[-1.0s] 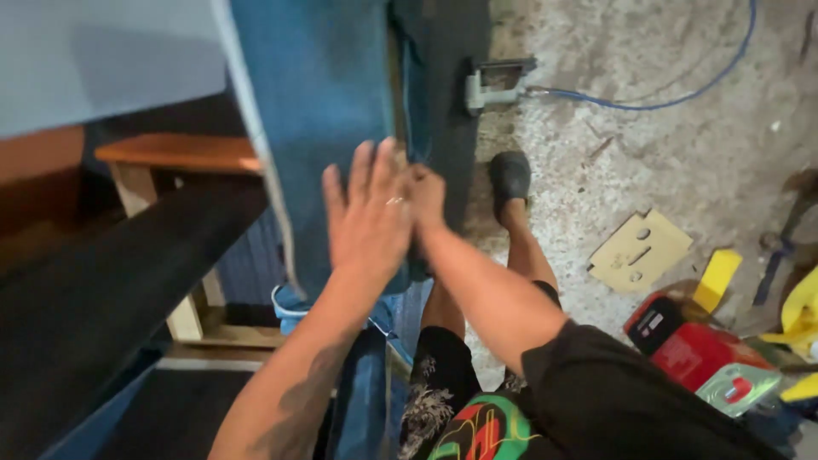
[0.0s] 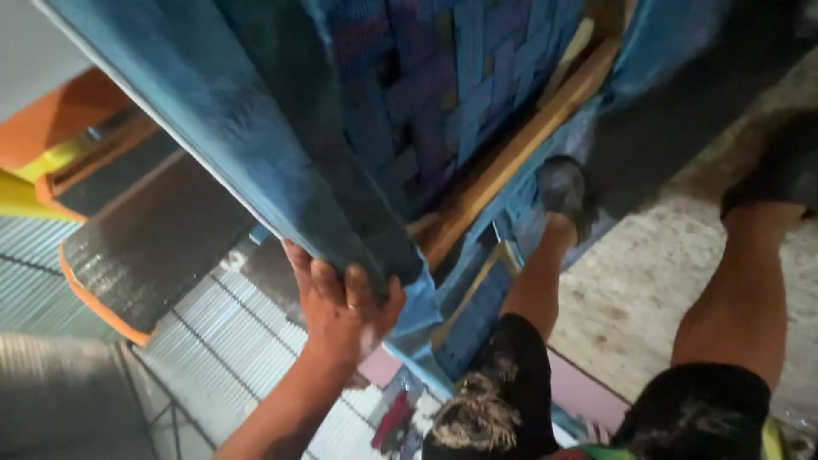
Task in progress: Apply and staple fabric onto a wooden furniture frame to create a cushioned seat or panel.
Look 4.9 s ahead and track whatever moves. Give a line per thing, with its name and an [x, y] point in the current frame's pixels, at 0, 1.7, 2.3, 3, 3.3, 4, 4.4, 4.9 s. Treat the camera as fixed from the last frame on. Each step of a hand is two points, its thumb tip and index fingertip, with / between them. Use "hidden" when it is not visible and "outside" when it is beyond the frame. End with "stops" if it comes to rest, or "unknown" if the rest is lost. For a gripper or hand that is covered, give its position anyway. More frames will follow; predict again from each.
blue upholstery fabric with white piping: [243, 121] [272, 174] [364, 237] [361, 235] [430, 180] [376, 195] [360, 212] [372, 214]
left hand: [395, 276]/[353, 268] [407, 293]/[367, 292] [382, 413]/[372, 414] [301, 283]/[278, 249] [270, 262]/[285, 232] [370, 332]/[328, 297] [373, 344]/[338, 333] [295, 250]/[243, 205]
right hand: [762, 157]/[781, 165] [797, 94]/[807, 61] [413, 329]/[413, 306] [469, 257]/[473, 233] [463, 262]/[468, 238] [498, 245]/[495, 233] [466, 256]/[464, 231] [485, 227]/[475, 214]

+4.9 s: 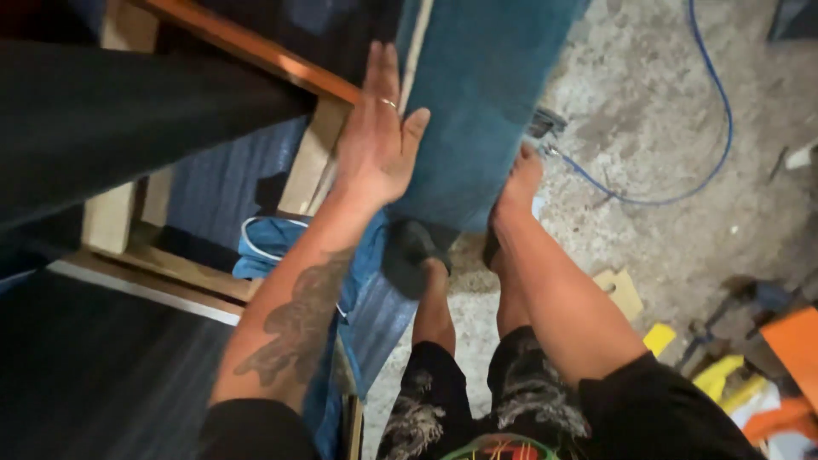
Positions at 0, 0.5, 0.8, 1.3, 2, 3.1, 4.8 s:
blue upholstery fabric with white piping: [479, 96] [483, 88] [490, 79] [488, 95] [473, 112] [480, 45] [453, 1]
left hand: [425, 112]/[385, 44] [331, 40]/[343, 18] [427, 135]/[397, 60] [449, 5]/outside [460, 132]/[404, 37] [501, 194]/[517, 138] [486, 178]/[531, 111]
right hand: [512, 144]/[501, 138] [508, 135]/[496, 132] [514, 144]/[504, 141] [520, 148]/[509, 145] [507, 144]/[495, 141] [500, 150]/[489, 148] [515, 159]/[516, 155]

